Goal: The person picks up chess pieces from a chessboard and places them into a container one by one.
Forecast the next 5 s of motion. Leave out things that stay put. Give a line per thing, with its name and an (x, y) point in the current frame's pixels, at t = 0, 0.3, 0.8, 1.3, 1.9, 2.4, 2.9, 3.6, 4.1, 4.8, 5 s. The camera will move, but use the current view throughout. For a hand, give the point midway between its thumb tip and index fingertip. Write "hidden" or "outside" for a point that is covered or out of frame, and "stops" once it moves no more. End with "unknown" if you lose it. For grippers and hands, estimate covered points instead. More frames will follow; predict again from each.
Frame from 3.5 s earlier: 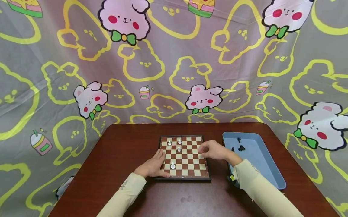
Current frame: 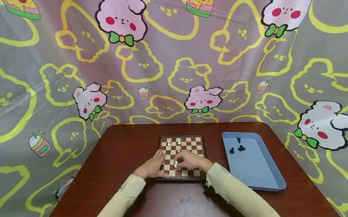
white chess piece: (176, 164) (178, 163) (185, 156) (194, 150) (205, 144) (216, 141) (230, 142) (238, 149) (238, 153) (232, 156) (232, 156)

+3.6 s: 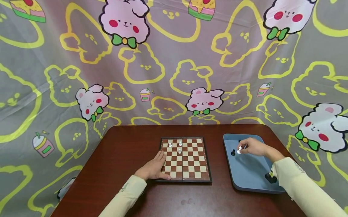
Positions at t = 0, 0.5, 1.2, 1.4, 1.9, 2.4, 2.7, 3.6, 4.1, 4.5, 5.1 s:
white chess piece: (239, 151) (240, 154) (233, 157) stops
right hand: (238, 152) (240, 154) (237, 152) (233, 151) (218, 149) (204, 150) (198, 151) (184, 153) (179, 151) stops

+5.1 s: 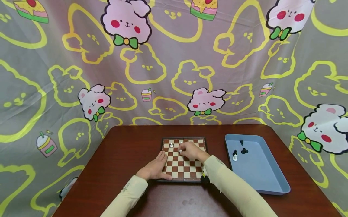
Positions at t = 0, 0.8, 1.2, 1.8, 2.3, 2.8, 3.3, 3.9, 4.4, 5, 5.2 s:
white chess piece: (181, 151) (183, 151) (188, 151) (201, 149) (215, 147) (230, 146) (240, 147) (250, 147) (253, 148) (258, 152) (258, 152)
right hand: (178, 153) (181, 152) (187, 152) (200, 151) (214, 148) (229, 147) (239, 147) (249, 147) (252, 148) (251, 147) (247, 145)

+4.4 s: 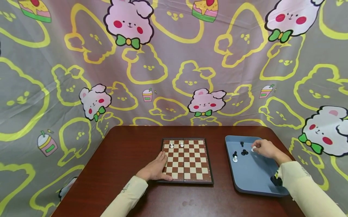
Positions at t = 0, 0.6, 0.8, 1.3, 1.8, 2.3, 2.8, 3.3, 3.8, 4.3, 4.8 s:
right hand: (253, 149) (252, 148) (247, 147) (230, 144) (212, 143) (200, 145) (192, 146) (186, 146) (182, 145) stops

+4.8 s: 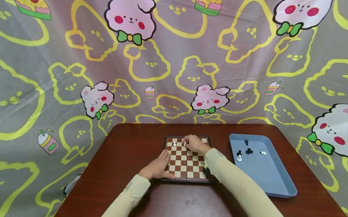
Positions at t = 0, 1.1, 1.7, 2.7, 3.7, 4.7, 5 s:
white chess piece: (185, 143) (193, 144) (205, 143) (229, 145) (246, 151) (244, 155) (244, 155)
right hand: (183, 145) (192, 145) (203, 144) (228, 146) (246, 152) (253, 155) (251, 155)

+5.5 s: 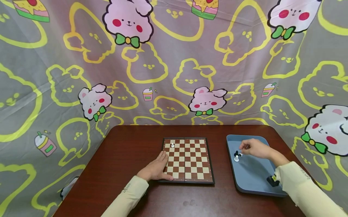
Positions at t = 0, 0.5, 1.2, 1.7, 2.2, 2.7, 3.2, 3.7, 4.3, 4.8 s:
right hand: (241, 151) (231, 149) (217, 148) (208, 147) (200, 147) (193, 146) (185, 145) (178, 145) (173, 143) (171, 144)

